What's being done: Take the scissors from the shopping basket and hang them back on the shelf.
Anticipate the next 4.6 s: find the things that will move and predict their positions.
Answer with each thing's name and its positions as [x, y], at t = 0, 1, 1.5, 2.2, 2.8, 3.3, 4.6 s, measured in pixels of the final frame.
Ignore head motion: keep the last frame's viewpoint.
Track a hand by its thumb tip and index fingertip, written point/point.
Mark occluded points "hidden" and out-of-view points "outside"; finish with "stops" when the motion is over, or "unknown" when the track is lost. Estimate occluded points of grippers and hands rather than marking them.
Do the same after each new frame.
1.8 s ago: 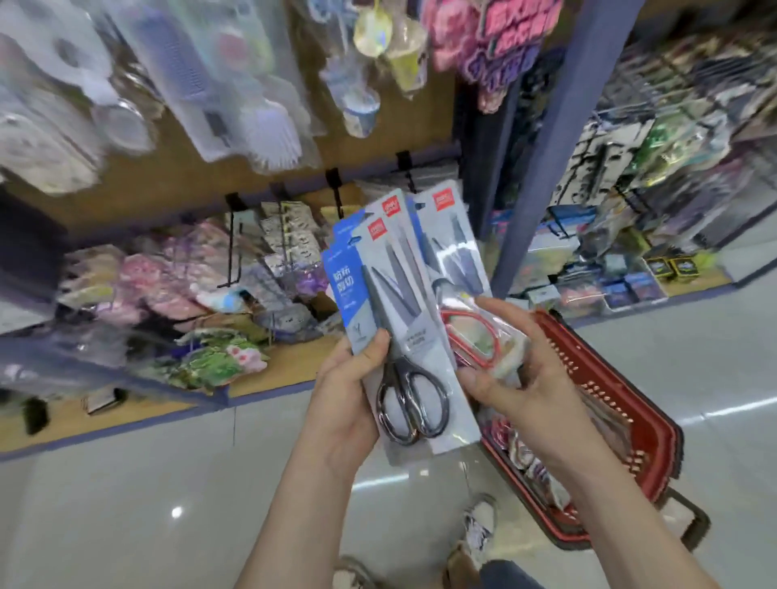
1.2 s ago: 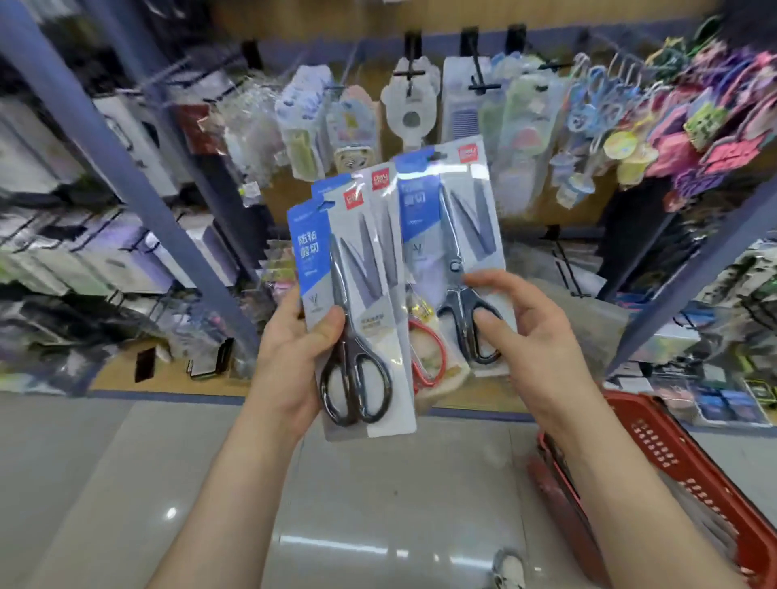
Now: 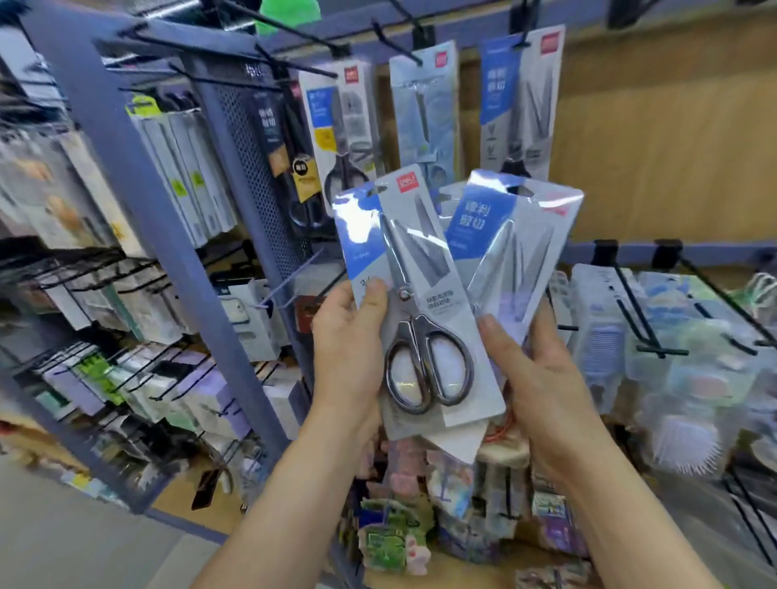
black-handled scissors pack: [415, 304] [521, 179] [532, 160] [511, 141] [509, 126] stops
navy-handled scissors pack: [504, 273] [572, 210] [596, 206] [654, 218] [628, 207] [579, 176] [745, 81]
small red-handled scissors pack: [500, 419] hidden hidden hidden hidden [642, 230] [756, 238]
black-handled scissors pack: hidden hidden hidden [621, 161] [590, 137] [658, 108] hidden
left hand: [376, 279]/[390, 278] [500, 7]/[506, 2] outside [491, 152]/[492, 76] [592, 216]/[576, 183] [535, 192]/[529, 184] outside
right hand: [481, 322]/[498, 261] [532, 246]/[522, 225] [545, 210]/[527, 211] [637, 222]/[711, 159] [612, 213]/[685, 150] [610, 225]/[615, 194] outside/[720, 181]

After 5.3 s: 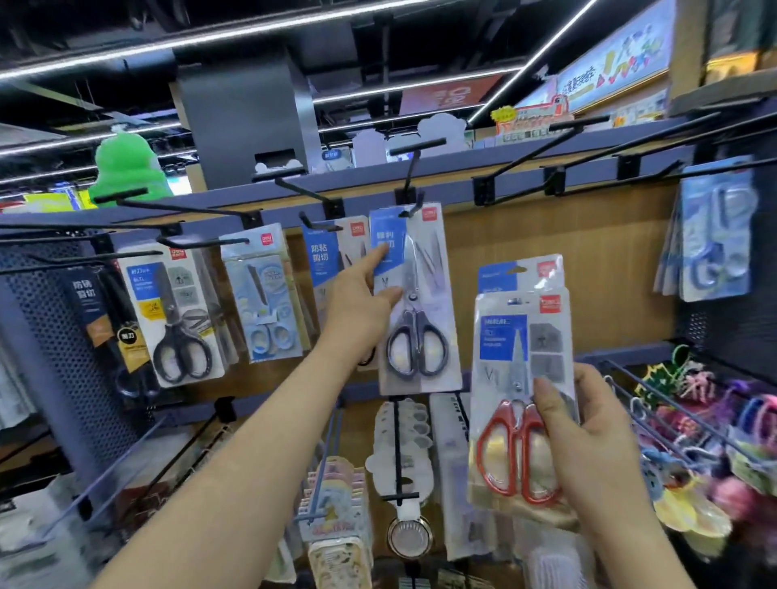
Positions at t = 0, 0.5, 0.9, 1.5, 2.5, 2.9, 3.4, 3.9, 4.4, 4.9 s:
navy-handled scissors pack: [413, 300] [408, 268] stops
small red-handled scissors pack: [521, 401] [524, 398] [500, 383] [561, 285] [490, 270] [482, 263] stops
black-handled scissors pack: [520, 277] [514, 268] [490, 259] [557, 413] [596, 363] [600, 359] [549, 322] [360, 318] [331, 322] [341, 310]
left hand: [398, 287]/[383, 240] [399, 275]/[401, 246] [473, 283]/[472, 285] [562, 170]/[557, 168] [482, 247]/[469, 200] [501, 238]/[498, 218] [516, 216]/[515, 221] [304, 214]/[308, 214] [301, 202]/[309, 208] [325, 319]/[316, 266]
right hand: [537, 377]/[529, 374] [546, 374]/[530, 370] [521, 382]/[509, 368] [587, 339]/[553, 344] [590, 377]/[639, 325] [606, 392]/[627, 340] [600, 395]/[564, 395] [430, 371]/[406, 395] [390, 372]/[365, 395] [384, 339]/[369, 376]

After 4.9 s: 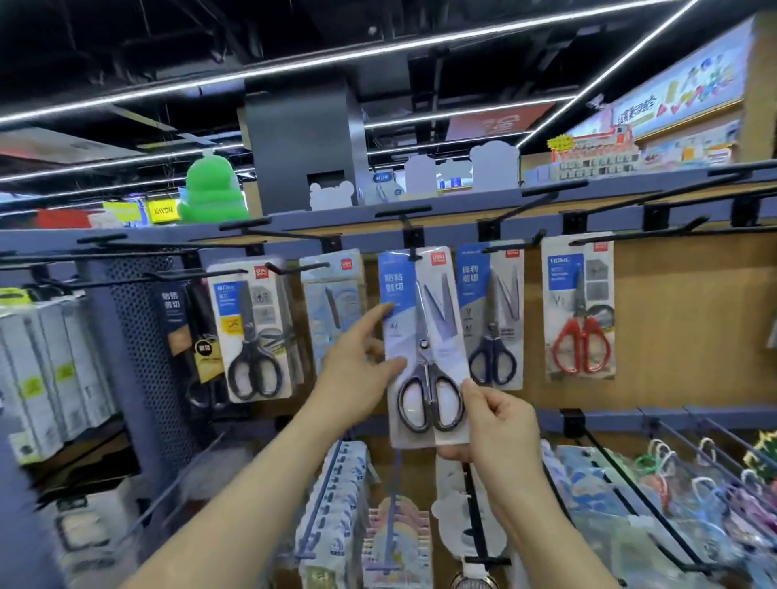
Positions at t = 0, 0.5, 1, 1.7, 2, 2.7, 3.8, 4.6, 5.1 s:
black-handled scissors pack: [424, 346] [405, 325] [435, 419] hidden hidden hidden hidden hidden hidden
left hand: [402, 353]/[396, 297] [388, 346]/[389, 296] outside outside outside outside outside outside unknown
right hand: [464, 380]/[449, 419] [489, 459]/[474, 440] outside unknown

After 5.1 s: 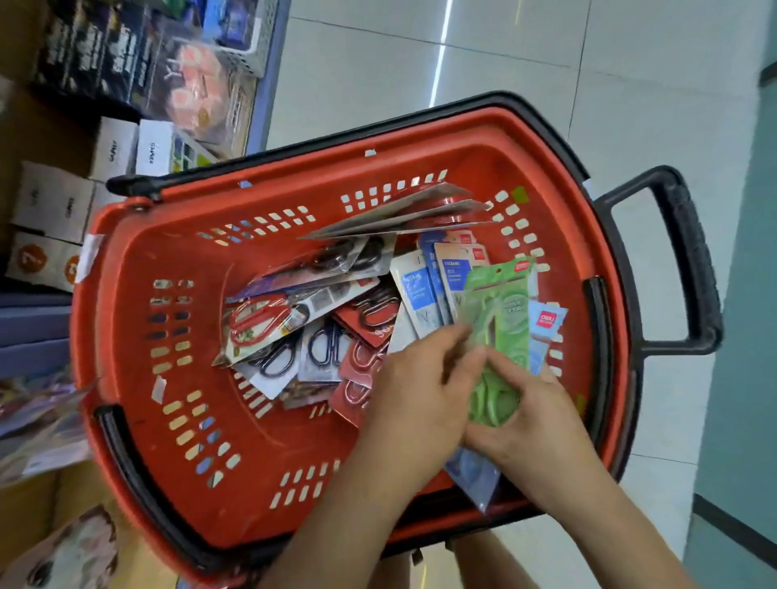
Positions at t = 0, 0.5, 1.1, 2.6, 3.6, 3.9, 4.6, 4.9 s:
large red-handled scissors pack: hidden hidden [215, 386] [356, 325] outside hidden hidden hidden
large red-handled scissors pack: [420, 377] [431, 389] [290, 371] [481, 402] [405, 419] hidden hidden hidden
lime green scissors in clear packet: [467, 334] [519, 332] [494, 351] [550, 318] [516, 212] hidden hidden hidden
pale green scissors pack: [500, 334] [542, 265] [484, 264] hidden hidden hidden hidden hidden
light blue scissors pack: [498, 425] [525, 419] [509, 451] [568, 354] [576, 290] hidden hidden hidden
left hand: [489, 347]/[481, 336] [439, 303]/[420, 310] [235, 351]/[220, 350] [369, 349]/[355, 356] [30, 484]/[27, 441] unknown
right hand: [434, 430]/[456, 355] [535, 358]/[539, 386] [513, 366]/[507, 390] [490, 370]/[481, 361] [405, 399]/[360, 376] unknown

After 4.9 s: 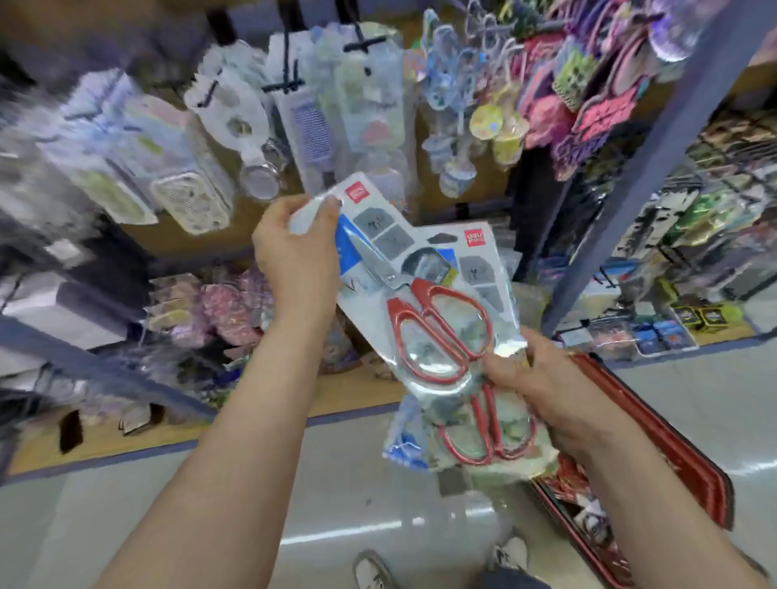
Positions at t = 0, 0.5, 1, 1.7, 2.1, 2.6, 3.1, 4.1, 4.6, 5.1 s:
large red-handled scissors pack: [407, 291] [68, 111] outside outside outside outside outside stops
large red-handled scissors pack: [486, 364] [337, 267] [423, 96] outside [437, 8] outside outside outside outside outside
light blue scissors pack: [415, 435] [193, 338] [306, 98] outside outside outside outside outside outside outside
left hand: [334, 191]/[325, 204] outside outside outside outside outside outside outside outside outside
right hand: [466, 370]/[464, 343] [248, 280]/[286, 225] [385, 23]/outside outside outside outside outside outside outside outside

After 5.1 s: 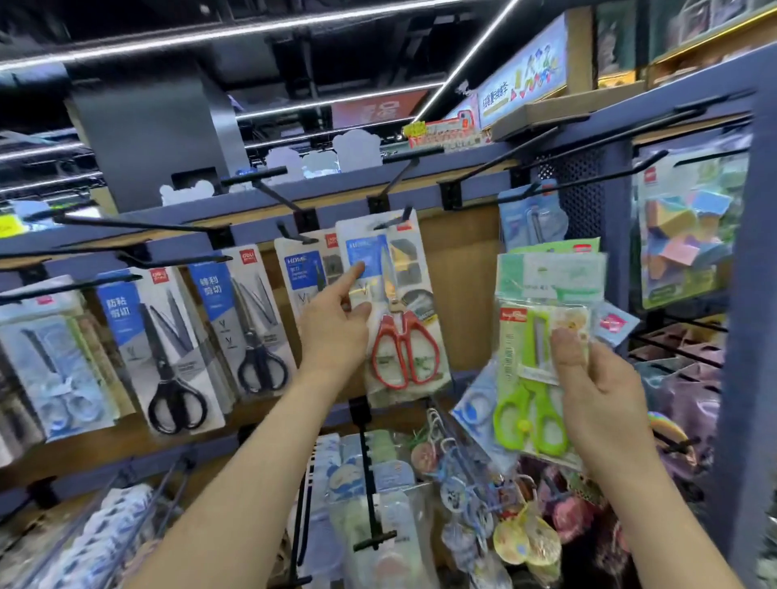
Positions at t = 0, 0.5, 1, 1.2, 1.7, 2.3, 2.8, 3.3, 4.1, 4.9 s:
large red-handled scissors pack: [393, 310] [399, 292] stops
lime green scissors in clear packet: [543, 364] [521, 371] [333, 410] [274, 441] outside outside outside outside [41, 361] outside
pale green scissors pack: [556, 248] [466, 286] [367, 329] [324, 356] [57, 450] outside outside outside [37, 424] outside
light blue scissors pack: [492, 407] [444, 424] [367, 522] [299, 568] outside outside outside outside outside outside
left hand: [363, 302]/[360, 259] [449, 316]/[444, 308] [326, 411]/[340, 413] [259, 431]/[263, 441] outside outside outside outside [5, 325]/outside outside
right hand: [565, 314]/[553, 376] [545, 332]/[500, 343] [396, 362]/[402, 313] [315, 407]/[290, 391] outside/[29, 518] outside outside outside [2, 466]/[36, 445] outside

